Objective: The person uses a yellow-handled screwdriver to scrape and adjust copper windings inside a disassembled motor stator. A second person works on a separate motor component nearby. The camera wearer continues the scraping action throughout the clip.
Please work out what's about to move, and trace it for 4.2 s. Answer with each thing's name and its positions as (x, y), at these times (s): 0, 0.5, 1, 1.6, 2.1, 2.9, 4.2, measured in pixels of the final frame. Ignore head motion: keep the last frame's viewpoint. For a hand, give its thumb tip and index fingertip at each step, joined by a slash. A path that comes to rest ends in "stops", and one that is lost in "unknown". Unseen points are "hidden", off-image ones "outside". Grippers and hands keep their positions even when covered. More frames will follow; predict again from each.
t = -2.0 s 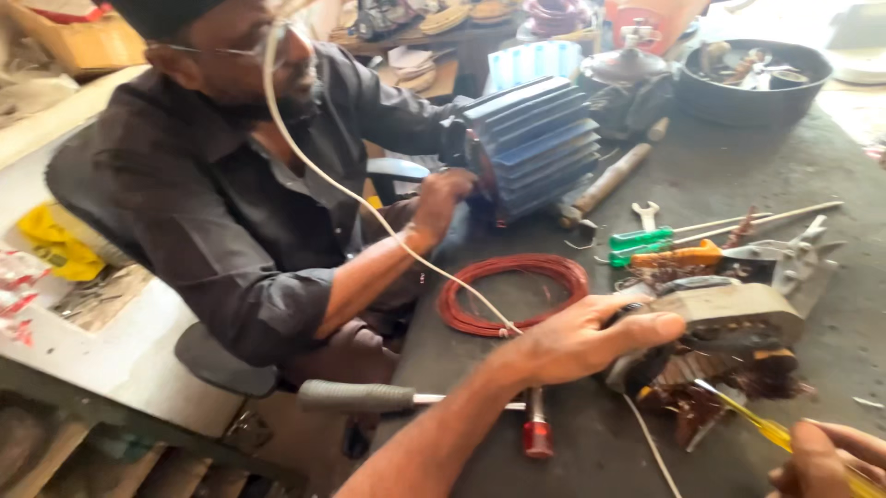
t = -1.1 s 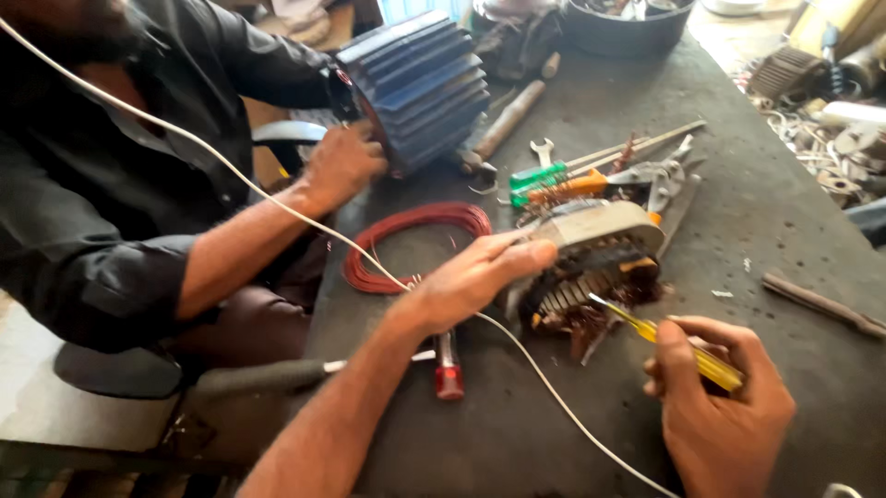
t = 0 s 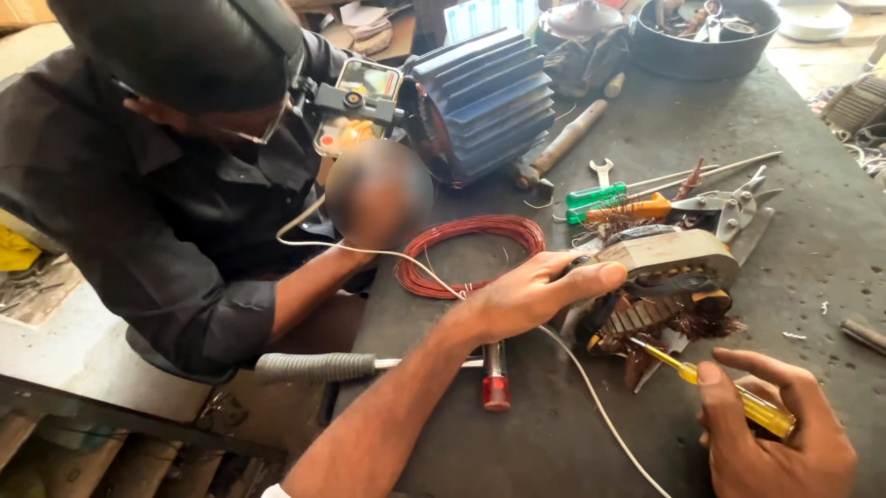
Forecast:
yellow-handled screwdriver: (713, 386) (711, 389) (703, 392) (705, 395) (690, 394) (690, 375) (688, 395)
grey motor stator with copper windings: (656, 290) (651, 289) (653, 297) (633, 306) (633, 313) stops
left hand: (609, 273)/(631, 270) (611, 272)/(638, 277) (613, 274)/(636, 278) (593, 283)/(628, 277) (593, 290)/(626, 278) (592, 286)/(623, 284) (587, 288)/(610, 321)
right hand: (709, 368)/(730, 357) (707, 372)/(725, 358) (705, 373)/(706, 363) (709, 378)/(715, 365) (691, 380)/(702, 366) (686, 381)/(700, 362) (689, 382)/(692, 386)

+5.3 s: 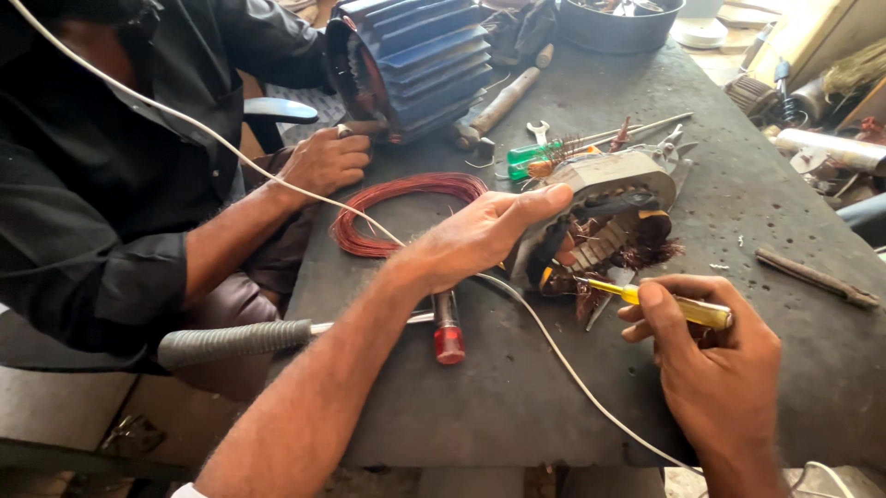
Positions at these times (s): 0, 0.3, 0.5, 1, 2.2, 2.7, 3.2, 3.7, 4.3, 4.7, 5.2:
left hand: (557, 190)/(579, 231) (556, 191)/(576, 231) (556, 194)/(568, 236) (554, 191)/(579, 229) (553, 193)/(579, 235) (553, 193)/(575, 234) (554, 194)/(575, 233) (554, 195)/(577, 230) (556, 195)/(580, 231) (555, 193)/(580, 231) (554, 193)/(583, 199)
right hand: (650, 291)/(650, 289) (649, 294)/(649, 287) (650, 295)/(649, 288) (657, 291)/(651, 288) (646, 294)/(644, 277) (660, 292)/(657, 288) (652, 293)/(648, 284) (648, 298)/(648, 284) (641, 300)/(645, 285) (641, 302)/(644, 285) (626, 304)/(630, 276)

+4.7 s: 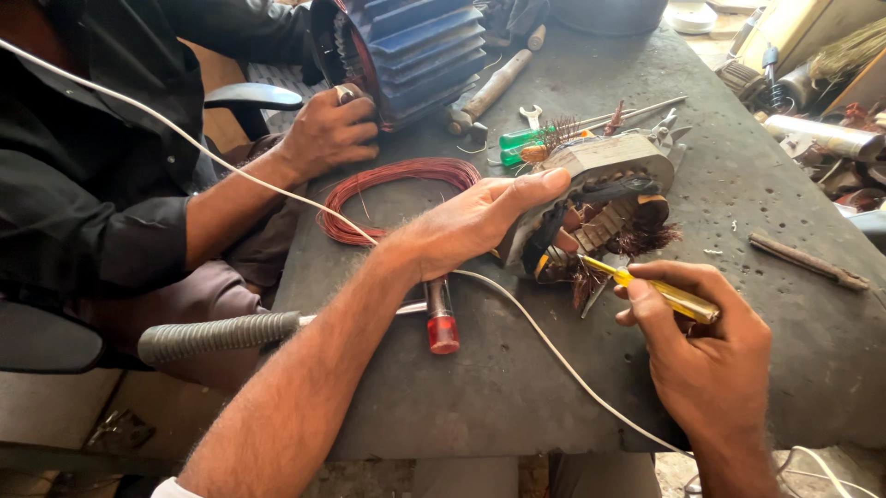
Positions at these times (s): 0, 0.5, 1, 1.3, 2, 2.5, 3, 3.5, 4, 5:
yellow-handled screwdriver: (648, 285) (642, 275) (658, 288) (682, 288) (673, 288) (683, 290) (678, 294) (685, 290) (674, 288) (656, 287)
left hand: (555, 176)/(577, 216) (554, 176)/(581, 183) (557, 177)/(576, 172) (556, 177)/(578, 216) (555, 152)/(584, 226) (550, 159)/(585, 206) (556, 154)/(591, 212) (538, 122)/(563, 160) (536, 131)/(520, 181) (559, 165)/(575, 219)
right hand: (639, 288)/(642, 271) (625, 290)/(629, 262) (659, 282)/(654, 272) (657, 286)/(677, 271) (661, 290)/(657, 267) (671, 288)/(668, 270) (656, 293)/(650, 272) (669, 287)/(657, 267) (672, 279)/(651, 273) (651, 291)/(637, 264)

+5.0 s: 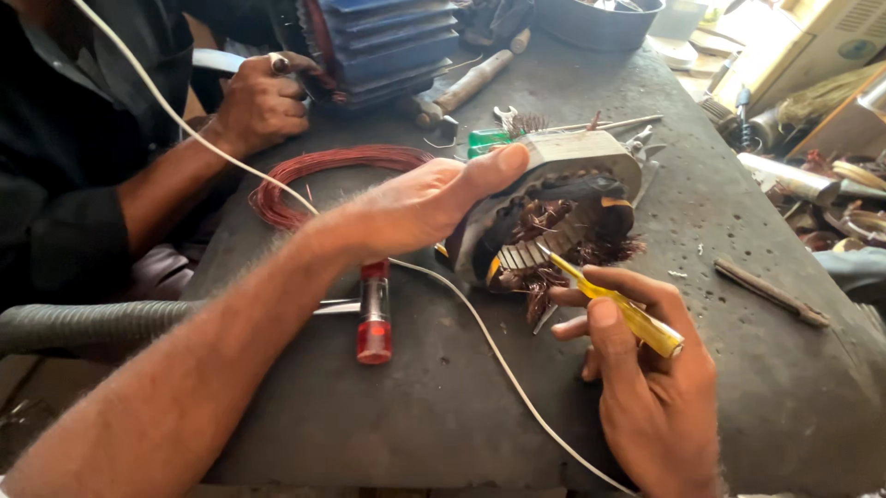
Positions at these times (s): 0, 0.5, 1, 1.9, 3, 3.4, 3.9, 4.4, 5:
grey motor stator with copper windings: (548, 210) (542, 213) (545, 216) (523, 212) (557, 216) (543, 210) stops
left hand: (514, 153)/(532, 221) (475, 119)/(465, 175) (439, 216)/(479, 129) (541, 145)/(543, 131) (529, 125)/(543, 178) (455, 89)/(488, 109) (467, 121)/(504, 160) (477, 142)/(518, 165) (479, 142)/(525, 171)
right hand: (605, 304)/(593, 274) (604, 301)/(588, 282) (606, 301)/(590, 283) (611, 304)/(591, 290) (621, 305)/(618, 286) (606, 304)/(598, 291) (604, 304)/(598, 306) (601, 300)/(594, 308) (623, 301)/(608, 304)

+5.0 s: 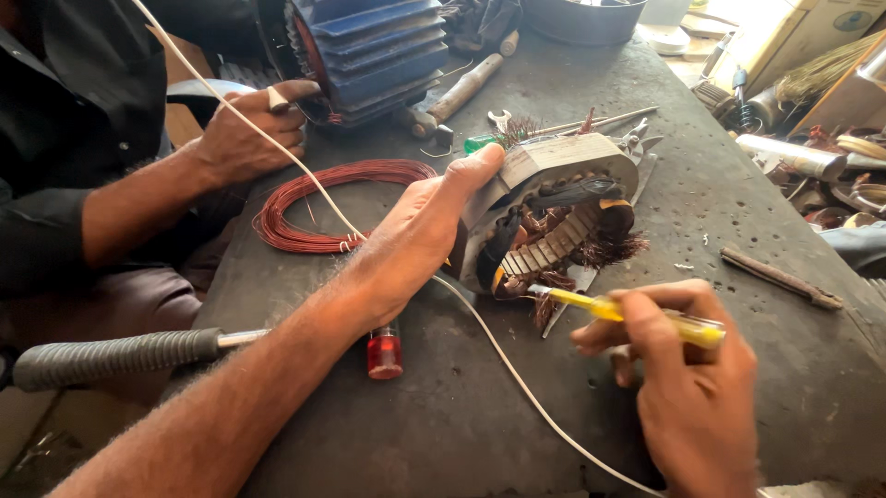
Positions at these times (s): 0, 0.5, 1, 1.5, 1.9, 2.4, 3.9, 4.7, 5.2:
yellow-handled screwdriver: (627, 313) (616, 317) (635, 333) (631, 339) (665, 335) (616, 313) (595, 308) (598, 300) (611, 312)
left hand: (480, 150)/(528, 175) (485, 152)/(532, 178) (481, 151)/(529, 178) (483, 149)/(535, 176) (491, 155)/(529, 197) (485, 156)/(442, 139) (508, 150)/(557, 183) (501, 160)/(520, 151) (517, 158)/(500, 132)
right hand: (637, 302)/(622, 305) (615, 306)/(608, 314) (641, 307)/(622, 320) (626, 309)/(618, 330) (692, 307)/(676, 315) (615, 304)/(610, 301) (578, 315)/(576, 291) (583, 314)/(582, 277) (604, 313)/(596, 291)

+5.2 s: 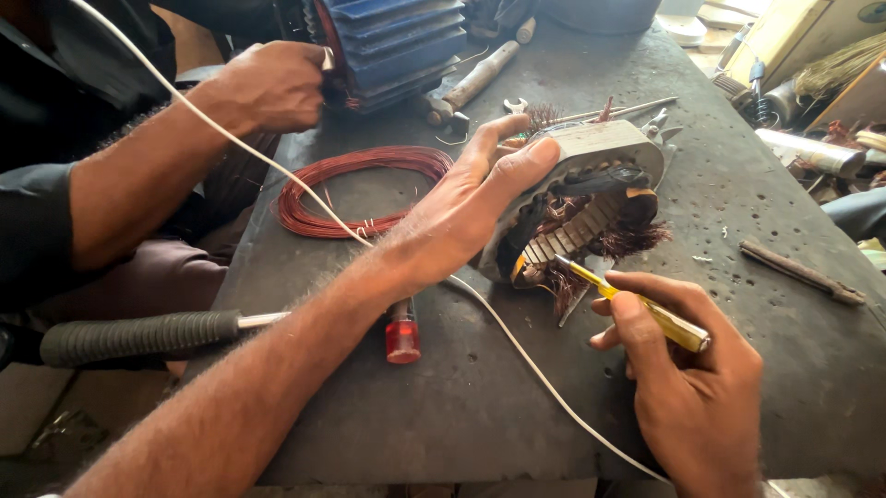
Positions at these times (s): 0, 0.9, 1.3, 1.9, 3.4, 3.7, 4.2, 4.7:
yellow-handled screwdriver: (633, 302) (636, 305) (633, 304) (634, 304) (649, 295) (643, 291) (654, 295) (641, 306)
left hand: (546, 144)/(523, 119) (479, 110)/(483, 175) (514, 119)/(559, 179) (509, 119)/(548, 163) (520, 137)/(563, 208) (514, 142)/(564, 194) (492, 118)/(544, 156) (513, 134)/(544, 179)
right hand: (627, 303)/(618, 281) (627, 306)/(619, 283) (625, 308)/(617, 284) (627, 305)/(619, 286) (647, 298)/(637, 274) (635, 302)/(632, 270) (652, 297)/(640, 275) (639, 302)/(627, 290)

